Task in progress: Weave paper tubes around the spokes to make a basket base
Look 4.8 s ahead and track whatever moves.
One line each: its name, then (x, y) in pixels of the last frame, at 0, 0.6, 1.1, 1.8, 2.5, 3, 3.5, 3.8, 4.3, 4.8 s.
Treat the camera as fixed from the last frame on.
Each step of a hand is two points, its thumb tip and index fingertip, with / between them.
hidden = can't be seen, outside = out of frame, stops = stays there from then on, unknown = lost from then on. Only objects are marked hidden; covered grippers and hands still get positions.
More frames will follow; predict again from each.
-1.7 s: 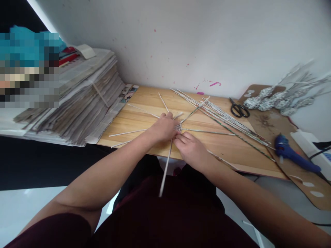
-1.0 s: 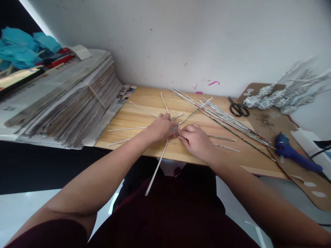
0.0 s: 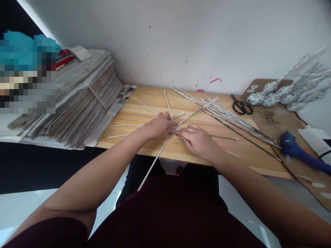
left hand: (172, 132)/(178, 125) (171, 131)/(179, 124) (171, 131)/(178, 124) (174, 132)/(178, 125) (174, 132)/(179, 127) (174, 132)/(177, 128) (178, 138)/(178, 128) (176, 138)/(178, 128) (174, 138)/(177, 129) (172, 137)/(177, 109)
right hand: (181, 135)/(176, 137) (181, 135)/(177, 138) (182, 134)/(175, 136) (181, 133)/(177, 135) (181, 129)/(178, 130) (178, 132)/(178, 130) (178, 133)/(178, 130) (178, 133)/(178, 131) (177, 134)/(179, 133) (180, 117)/(178, 113)

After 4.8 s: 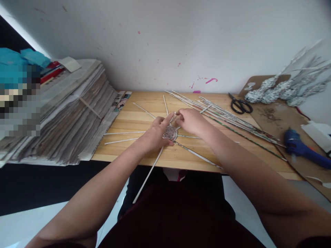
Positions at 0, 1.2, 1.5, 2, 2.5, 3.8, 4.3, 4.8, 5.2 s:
blue hot glue gun: (300, 148) (300, 148) (300, 148) (300, 148) (300, 148) (301, 148) (312, 143) outside (198, 122)
small paper tube scrap: hidden hidden (177, 120) (205, 124) (224, 131) (264, 124) stops
left hand: (170, 143)/(173, 113) (171, 143)/(172, 122) (171, 143)/(173, 125) (170, 140)/(173, 128) (169, 137)/(171, 126) (167, 141)/(171, 126) stops
right hand: (177, 121)/(175, 118) (174, 123)/(174, 124) (175, 122)/(175, 124) (201, 126)/(198, 128) (221, 133)/(217, 130) (306, 161)/(309, 140) unknown

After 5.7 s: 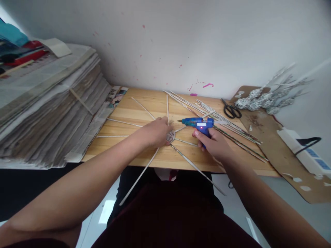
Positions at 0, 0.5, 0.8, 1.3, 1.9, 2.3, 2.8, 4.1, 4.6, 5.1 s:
blue hot glue gun: (200, 125) (207, 125) (209, 127) (211, 126) (205, 126) (196, 125) (192, 125) (191, 126) (191, 124) (188, 125)
right hand: (194, 131)/(195, 136) (198, 129)/(198, 134) (200, 130)/(198, 135) (200, 131)/(198, 135) (195, 133)/(196, 137) (187, 132)/(190, 137) (186, 132)/(189, 138) stops

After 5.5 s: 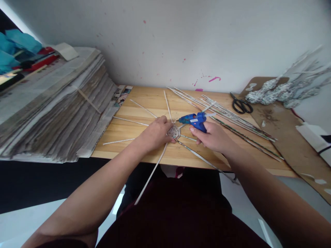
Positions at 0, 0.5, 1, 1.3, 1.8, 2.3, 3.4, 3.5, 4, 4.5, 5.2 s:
blue hot glue gun: (195, 121) (194, 123) (236, 123) outside outside (330, 139) outside stops
rolled paper tube: hidden hidden hidden hidden hidden hidden hidden hidden (217, 108) (220, 106) (257, 94)
right hand: (189, 128)/(195, 134) (187, 130)/(196, 137) (209, 132)/(211, 134) (298, 154)/(300, 144) (314, 160)/(309, 143) (296, 148)/(297, 132) (281, 139)/(274, 136) (267, 135)/(261, 135) (240, 127)/(237, 128) (249, 115)/(248, 118) (263, 113)/(265, 116)

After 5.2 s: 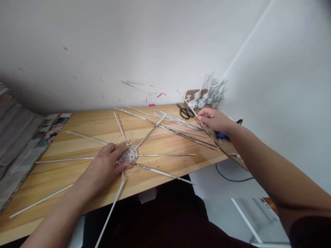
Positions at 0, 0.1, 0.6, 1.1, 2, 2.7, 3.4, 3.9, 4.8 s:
rolled paper tube: (188, 105) (191, 105) (200, 94) (201, 73) hidden hidden hidden hidden hidden
rolled paper tube: hidden hidden hidden hidden hidden (187, 120) (188, 116) (178, 113) hidden
right hand: (196, 118)/(198, 120) (195, 118)/(198, 118) (194, 115)/(193, 115) (178, 127)/(179, 128) (200, 129)/(200, 134) (190, 122)/(192, 123) (185, 115)/(183, 116) (184, 114)/(184, 116) (174, 127)/(174, 128)

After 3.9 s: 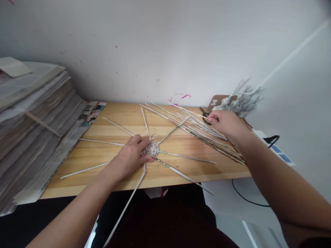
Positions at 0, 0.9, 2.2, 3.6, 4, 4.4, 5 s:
rolled paper tube: hidden (186, 125) (215, 104) (186, 115) (179, 104) (185, 123) (181, 120)
right hand: (210, 119)/(208, 121) (195, 130)/(195, 131) (197, 107)/(196, 110) (164, 133)/(163, 131) (162, 136)/(160, 134) (160, 135)/(156, 136) (158, 134)/(155, 136)

